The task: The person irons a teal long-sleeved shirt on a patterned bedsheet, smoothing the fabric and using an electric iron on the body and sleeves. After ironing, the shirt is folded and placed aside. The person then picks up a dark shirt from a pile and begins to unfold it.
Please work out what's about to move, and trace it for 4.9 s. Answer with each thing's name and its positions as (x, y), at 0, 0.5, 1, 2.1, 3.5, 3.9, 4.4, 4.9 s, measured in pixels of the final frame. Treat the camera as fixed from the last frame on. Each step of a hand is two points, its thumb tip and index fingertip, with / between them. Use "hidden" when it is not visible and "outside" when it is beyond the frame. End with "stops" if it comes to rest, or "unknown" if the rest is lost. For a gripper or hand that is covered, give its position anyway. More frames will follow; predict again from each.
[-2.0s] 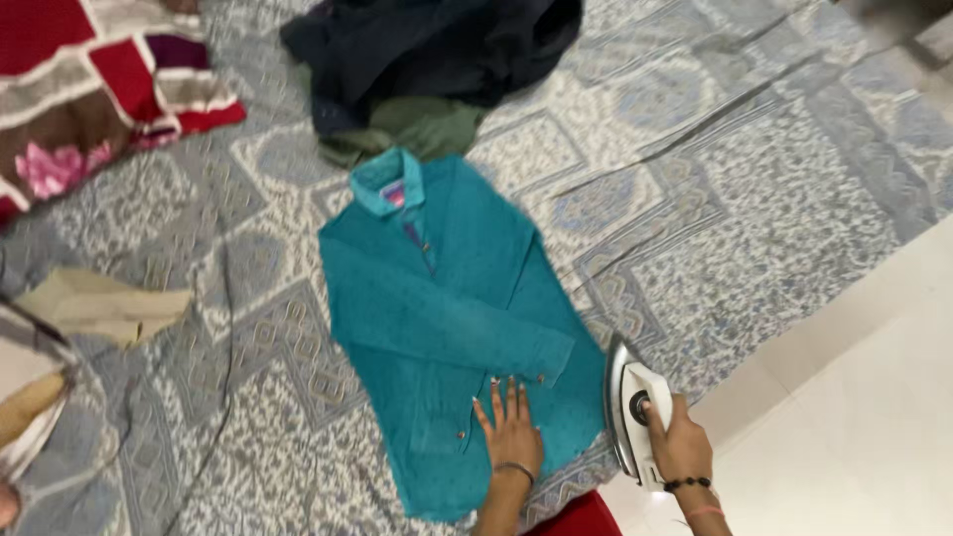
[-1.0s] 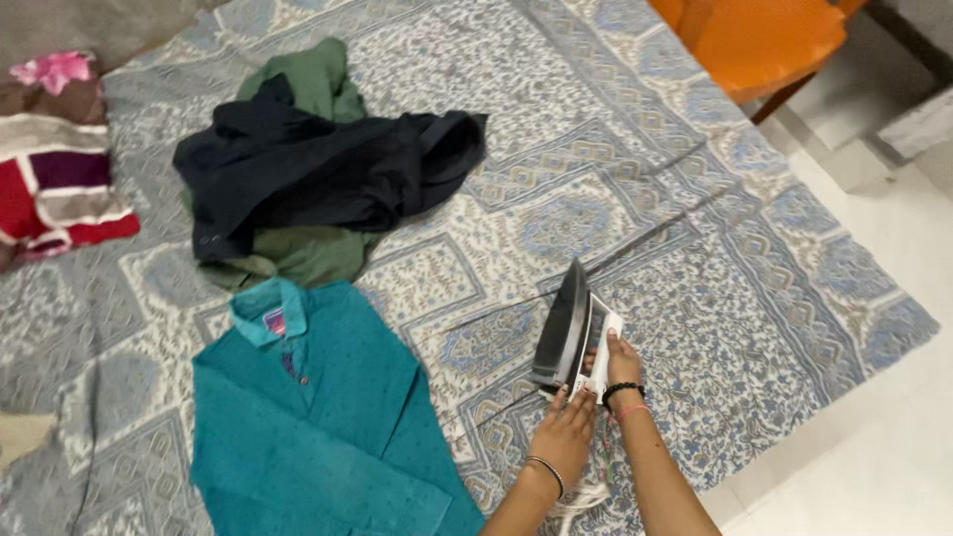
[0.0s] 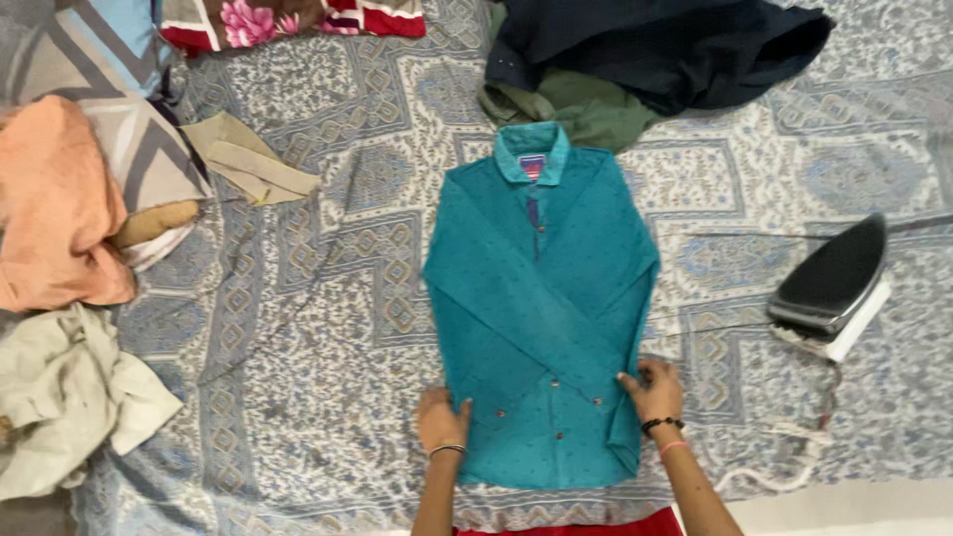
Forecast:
teal long-sleeved shirt: (542, 316) (543, 320) (524, 296) (381, 307) (275, 351) (270, 355) (256, 323) (248, 311)
left hand: (470, 399)/(448, 391) (489, 406)/(473, 398) (475, 288)/(463, 276) (353, 193)/(343, 194) (155, 508)/(162, 514) (153, 455)/(129, 445) (153, 240)/(147, 240) (141, 238)/(134, 235)
right hand: (621, 377)/(643, 364) (617, 387)/(611, 368) (530, 378)/(539, 379) (370, 395)/(383, 396) (377, 441)/(389, 428) (365, 381)/(378, 366) (292, 190)/(300, 187) (294, 180)/(306, 177)

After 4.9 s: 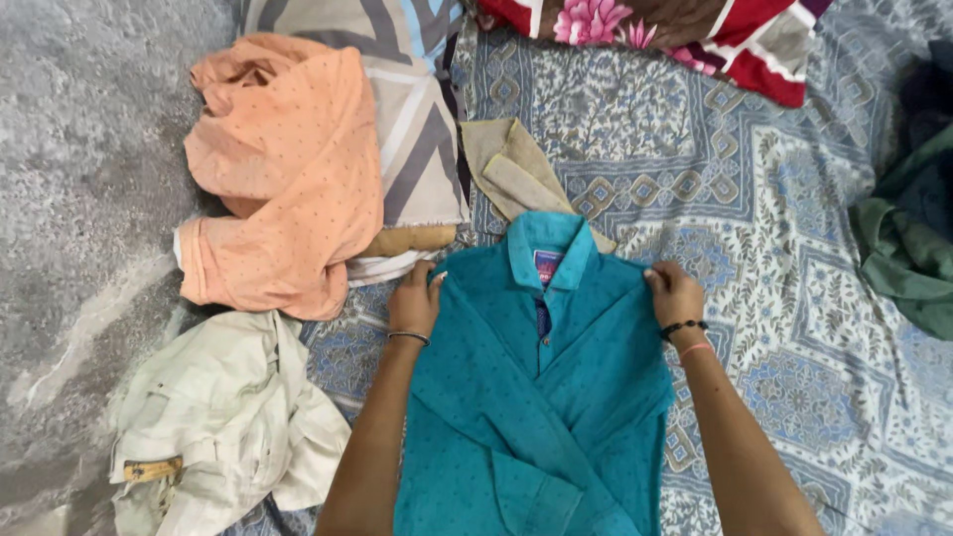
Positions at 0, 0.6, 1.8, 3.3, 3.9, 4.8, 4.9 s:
teal long-sleeved shirt: (536, 409) (545, 426) (497, 411) stops
dark navy shirt: (929, 127) (929, 127) (929, 127) outside outside outside outside
left hand: (442, 279)/(432, 269) (504, 466)/(517, 443) outside outside outside outside/(790, 508) outside/(849, 519)
right hand: (647, 270)/(655, 267) (622, 481)/(632, 459) outside outside outside outside outside

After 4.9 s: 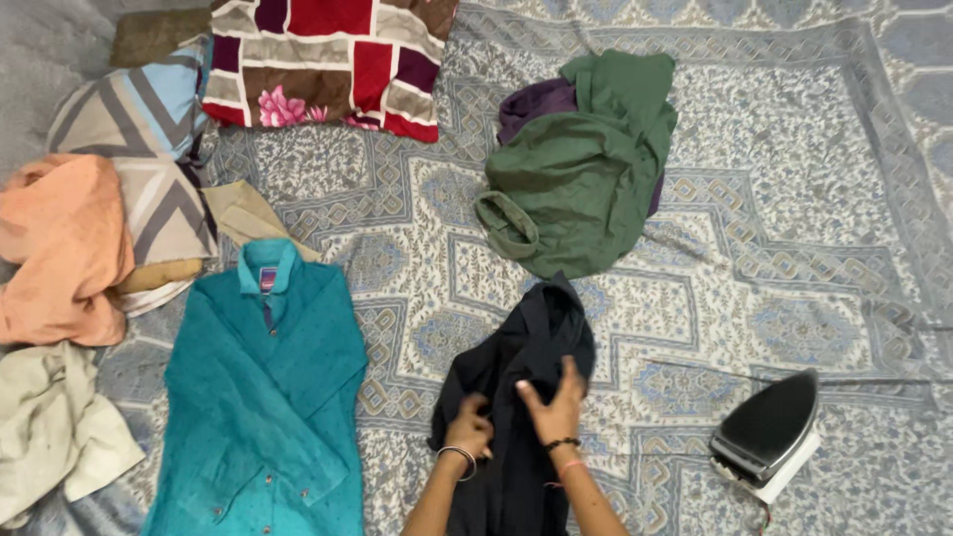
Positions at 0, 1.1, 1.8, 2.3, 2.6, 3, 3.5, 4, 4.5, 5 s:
dark navy shirt: (514, 409) (518, 405) (513, 362) (520, 370) (521, 348) (521, 371) (512, 412) (532, 423) (553, 440) (552, 455)
left hand: (490, 429)/(477, 399) (377, 343)/(378, 317) (415, 313)/(392, 275) (359, 367)/(358, 359) (407, 321)/(365, 303) (502, 440)/(482, 429) (438, 504)/(431, 496) outside outside/(434, 519) outside
right hand: (529, 386)/(565, 362) (625, 378)/(628, 378) (611, 314)/(620, 287) (655, 418)/(656, 402) (709, 317)/(724, 306) (550, 446)/(554, 460) (599, 530)/(601, 530) outside outside/(705, 531) outside

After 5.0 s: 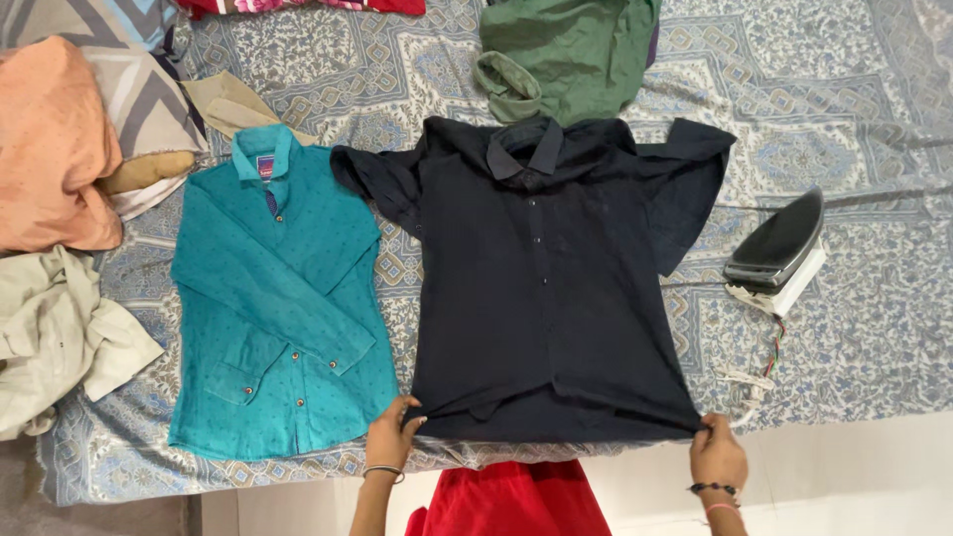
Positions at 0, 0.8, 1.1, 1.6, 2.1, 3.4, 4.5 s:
dark navy shirt: (545, 283) (535, 291) (535, 292) (531, 294) (535, 297) (554, 208) (642, 145)
left hand: (424, 418)/(412, 401) (477, 394)/(483, 387) (510, 438)/(502, 435) (464, 433)/(462, 418) (405, 423)/(399, 423) (636, 176)/(646, 133) (672, 121)/(671, 119)
right hand: (704, 424)/(705, 415) (588, 411)/(585, 403) (597, 422)/(594, 413) (545, 456)/(544, 455) (656, 427)/(667, 428) (822, 171)/(818, 159) (944, 175)/(938, 175)

